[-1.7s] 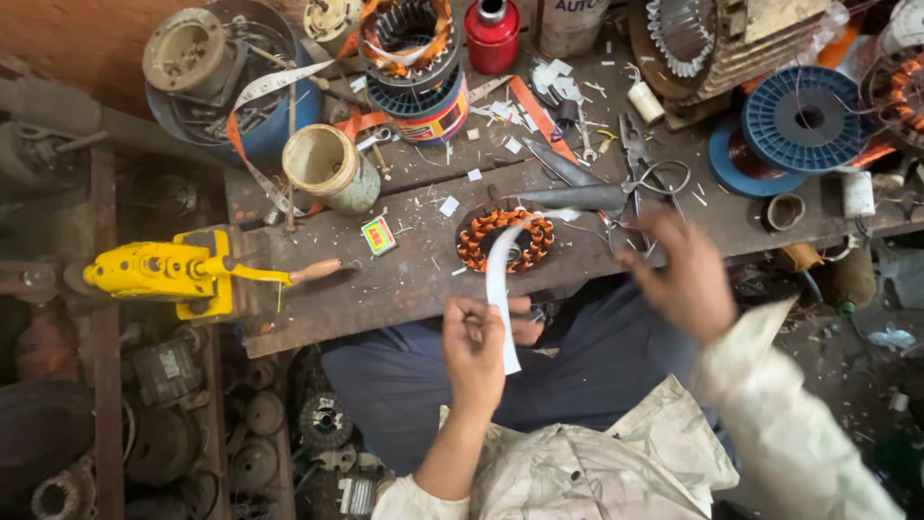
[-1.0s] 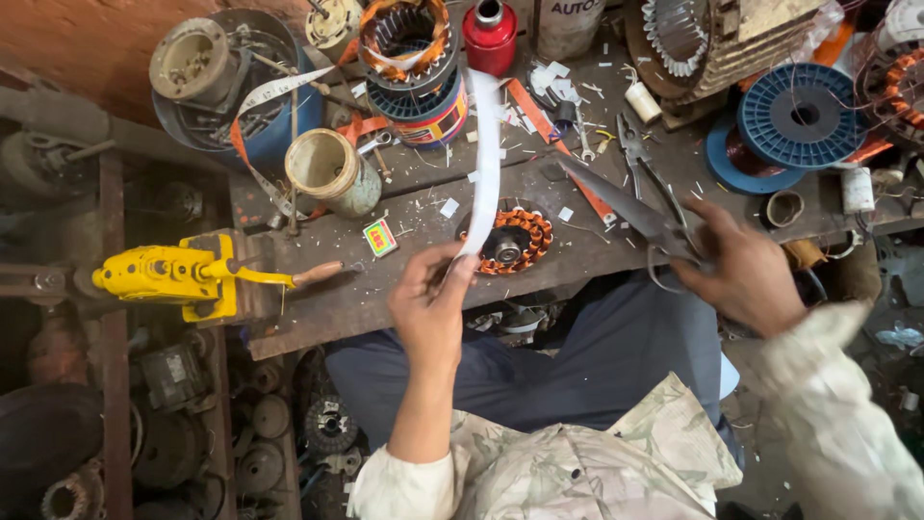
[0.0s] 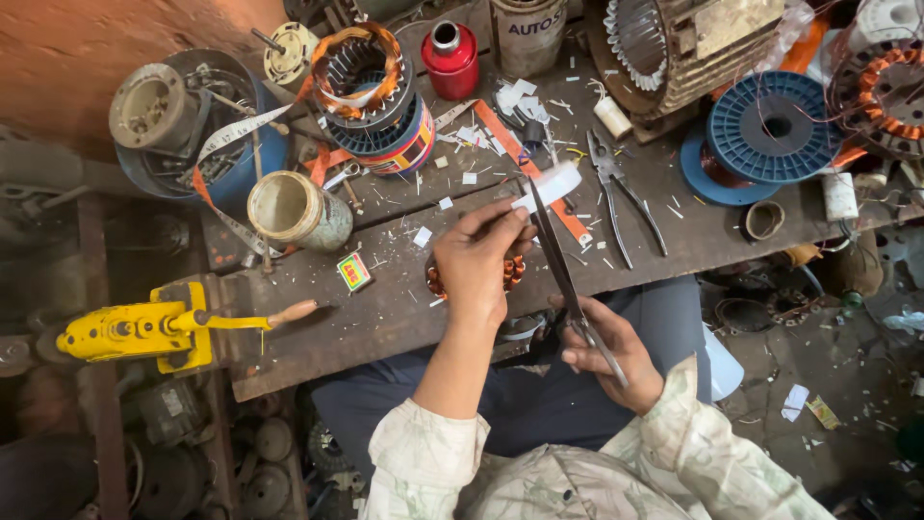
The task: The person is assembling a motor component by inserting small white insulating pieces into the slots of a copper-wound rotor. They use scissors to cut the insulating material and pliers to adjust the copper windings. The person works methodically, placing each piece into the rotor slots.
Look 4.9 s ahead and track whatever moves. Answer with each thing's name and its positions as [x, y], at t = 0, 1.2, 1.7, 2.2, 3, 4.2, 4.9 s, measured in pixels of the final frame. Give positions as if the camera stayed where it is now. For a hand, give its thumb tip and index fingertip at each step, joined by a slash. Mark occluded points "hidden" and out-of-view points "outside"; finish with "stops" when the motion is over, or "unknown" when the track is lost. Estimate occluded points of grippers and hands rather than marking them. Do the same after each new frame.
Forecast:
large metal scissors: [564, 283] [554, 254] [555, 254] [606, 229] [602, 197] stops
long white insulating strip: [557, 182] [511, 186] stops
small white insulating piece: hidden [503, 173] [507, 180] [486, 278] [519, 386] [532, 399] [563, 332]
left hand: [518, 215]/[514, 204] [502, 182]/[492, 163] [506, 189]/[500, 176] [490, 290]/[486, 264] [515, 386]/[515, 373] [522, 396]/[520, 385] [554, 344]/[554, 336]
right hand: [566, 360]/[556, 300] [560, 323]/[547, 271] [562, 328]/[547, 277] [601, 283]/[627, 242] [530, 399]/[528, 382] [539, 405]/[537, 393] [597, 364]/[579, 333]

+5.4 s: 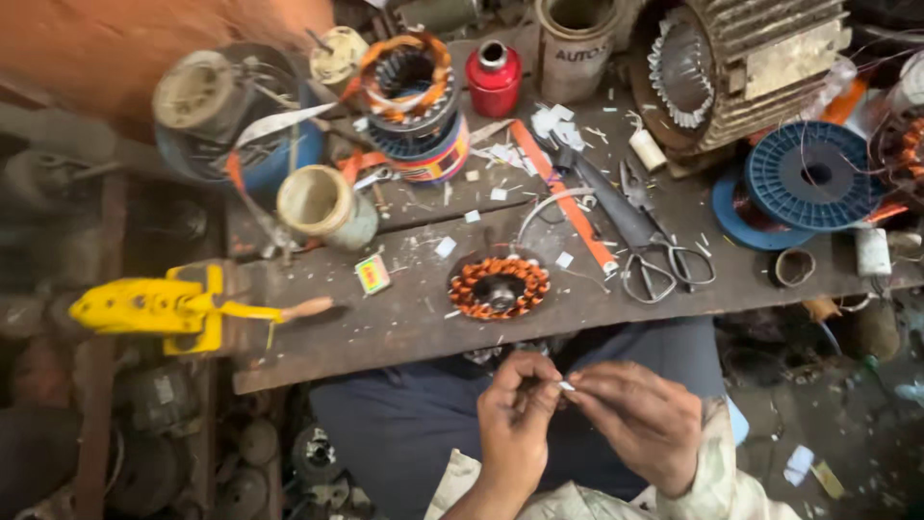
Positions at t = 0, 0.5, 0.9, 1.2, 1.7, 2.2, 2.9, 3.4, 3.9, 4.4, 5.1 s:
copper-wound rotor with shaft: [498, 286] [498, 286] [474, 289] [488, 268] [494, 273] [501, 281] [508, 288] [512, 287] [488, 288] [488, 296] [495, 312]
small white insulating piece: [566, 386] [537, 415] [497, 268] [487, 260] [503, 282] [505, 290] [509, 297] [510, 295] [493, 296] [496, 306] [503, 322]
left hand: [554, 386]/[552, 381] [535, 409]/[533, 398] [479, 290]/[450, 268] [485, 275]/[474, 261] [482, 293]/[483, 276] [487, 310]/[490, 289] [509, 310]/[501, 297] [509, 312]/[504, 299] [495, 305]/[472, 299] [493, 306]/[470, 309] [499, 327]/[469, 311]
right hand: [580, 397]/[584, 378] [550, 430]/[552, 413] [513, 284]/[511, 270] [503, 279]/[492, 260] [518, 296]/[513, 277] [521, 305]/[514, 288] [524, 309]/[519, 297] [527, 312]/[516, 295] [512, 312]/[512, 275] [511, 311]/[516, 289] [508, 337]/[522, 307]

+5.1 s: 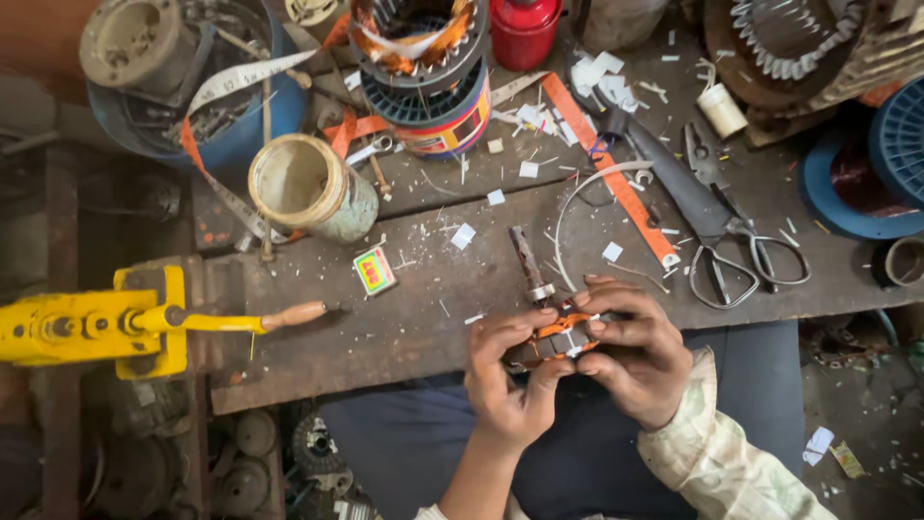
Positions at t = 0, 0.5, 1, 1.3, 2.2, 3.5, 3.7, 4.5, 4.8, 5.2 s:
copper-wound rotor with shaft: [563, 337] [570, 347] [574, 318] [576, 316] [536, 320] [543, 326] [543, 325] [552, 323] [552, 338] [552, 339]
left hand: [571, 359]/[529, 335] [576, 369]/[568, 338] [572, 345]/[573, 314] [580, 340]/[582, 308] [550, 349]/[542, 288] [549, 349]/[552, 286] [545, 347]/[550, 284] [553, 336]/[534, 304] [553, 355]/[543, 362] [543, 351]/[540, 357]
right hand: [578, 367]/[596, 329] [582, 381]/[608, 345] [578, 340]/[595, 333] [603, 333]/[594, 332] [569, 331]/[583, 314] [560, 337]/[575, 318] [558, 332]/[574, 321] [580, 332]/[576, 329] [581, 346]/[578, 355] [575, 346]/[576, 353]

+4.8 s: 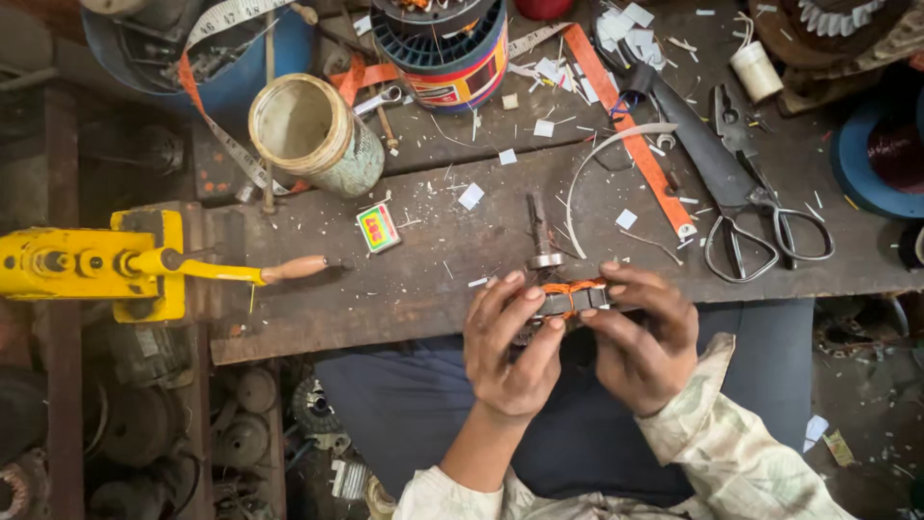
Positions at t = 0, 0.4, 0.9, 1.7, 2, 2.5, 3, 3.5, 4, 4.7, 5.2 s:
large metal scissors: [726, 182] [726, 182] [726, 182] [726, 182] [726, 182] [717, 181] [741, 221] [725, 325] [679, 320] outside [638, 305]
long white insulating strip: [593, 152] [593, 152] [593, 152] [593, 152] [593, 152] [593, 152] [626, 137] [648, 97] [635, 74] [865, 256] [734, 107]
copper-wound rotor with shaft: [563, 300] [564, 287] [563, 271] [568, 282] [590, 346] [665, 363] stops
left hand: [563, 314]/[553, 318] [553, 310]/[550, 315] [557, 302]/[551, 310] [546, 262]/[536, 258] [552, 275]/[526, 260] [639, 310]/[635, 299] [578, 187]/[574, 163] [627, 140]/[618, 108] [641, 168]/[640, 88] [678, 291]/[676, 269] [585, 164]/[573, 120]
right hand: [592, 309]/[589, 315] [586, 309]/[587, 313] [588, 304]/[586, 308] [584, 267]/[571, 249] [685, 280]/[686, 246] [738, 250]/[781, 193] [760, 285]/[808, 233] [733, 427]/[737, 359] [713, 406]/[665, 324] [826, 250]/outside [668, 411]/[623, 319]

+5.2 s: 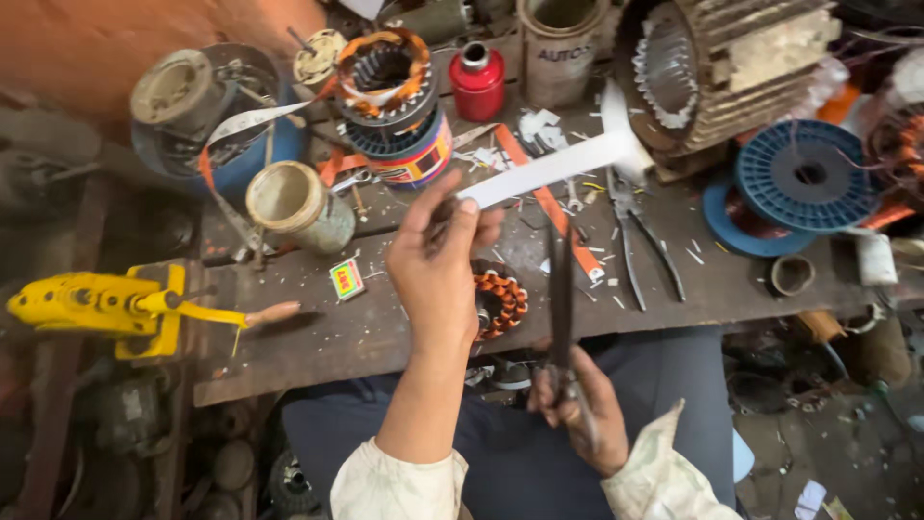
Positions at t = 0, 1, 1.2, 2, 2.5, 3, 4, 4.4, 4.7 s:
large metal scissors: [560, 332] [551, 301] [550, 301] [550, 326] [549, 331] [582, 321] [633, 227] stops
long white insulating strip: [563, 163] [626, 201] [621, 184] [561, 196] stops
small white insulating piece: hidden hidden hidden [507, 253] [502, 254] [485, 274] [533, 409] [531, 428] [525, 420]
left hand: [470, 204]/[460, 176] [510, 226]/[505, 213] [504, 222]/[500, 212] [501, 262]/[496, 247] [496, 260]/[494, 248] [478, 285]/[468, 270] [528, 415]/[521, 407] [527, 432]/[528, 420] [519, 417]/[517, 417]
right hand: [571, 408]/[544, 342] [546, 374]/[537, 321] [547, 372]/[536, 319] [545, 403]/[533, 344] [548, 403]/[533, 343] [570, 380]/[579, 325] [549, 416]/[542, 397] [538, 437]/[539, 426] [531, 434]/[537, 412]

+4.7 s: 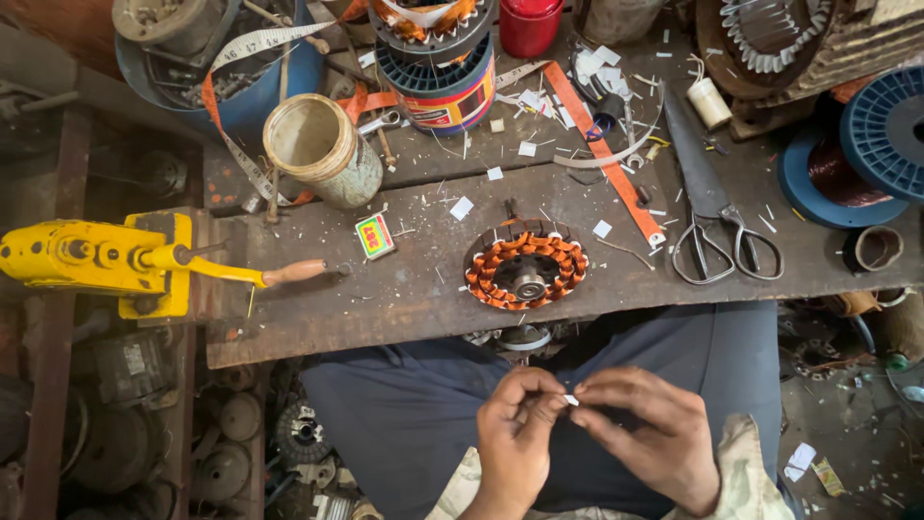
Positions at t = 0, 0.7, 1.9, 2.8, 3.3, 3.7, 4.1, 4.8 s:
copper-wound rotor with shaft: [524, 267] [524, 267] [524, 267] [551, 283] [558, 293] [560, 296] stops
small white insulating piece: [570, 400] [596, 418] [573, 414] [556, 277] [565, 293] [561, 293] [563, 294] [572, 303]
left hand: [560, 395]/[558, 394] [570, 414]/[556, 391] [565, 406]/[560, 405] [546, 286]/[538, 243] [548, 293]/[532, 289] [559, 301]/[546, 293] [567, 307]/[552, 296] [571, 309]/[551, 303]
right hand: [581, 417]/[589, 395] [598, 423]/[602, 412] [583, 421]/[591, 405] [571, 301]/[563, 280] [572, 298]/[580, 289] [573, 303]/[574, 292] [577, 308]/[575, 290] [587, 314]/[602, 265]

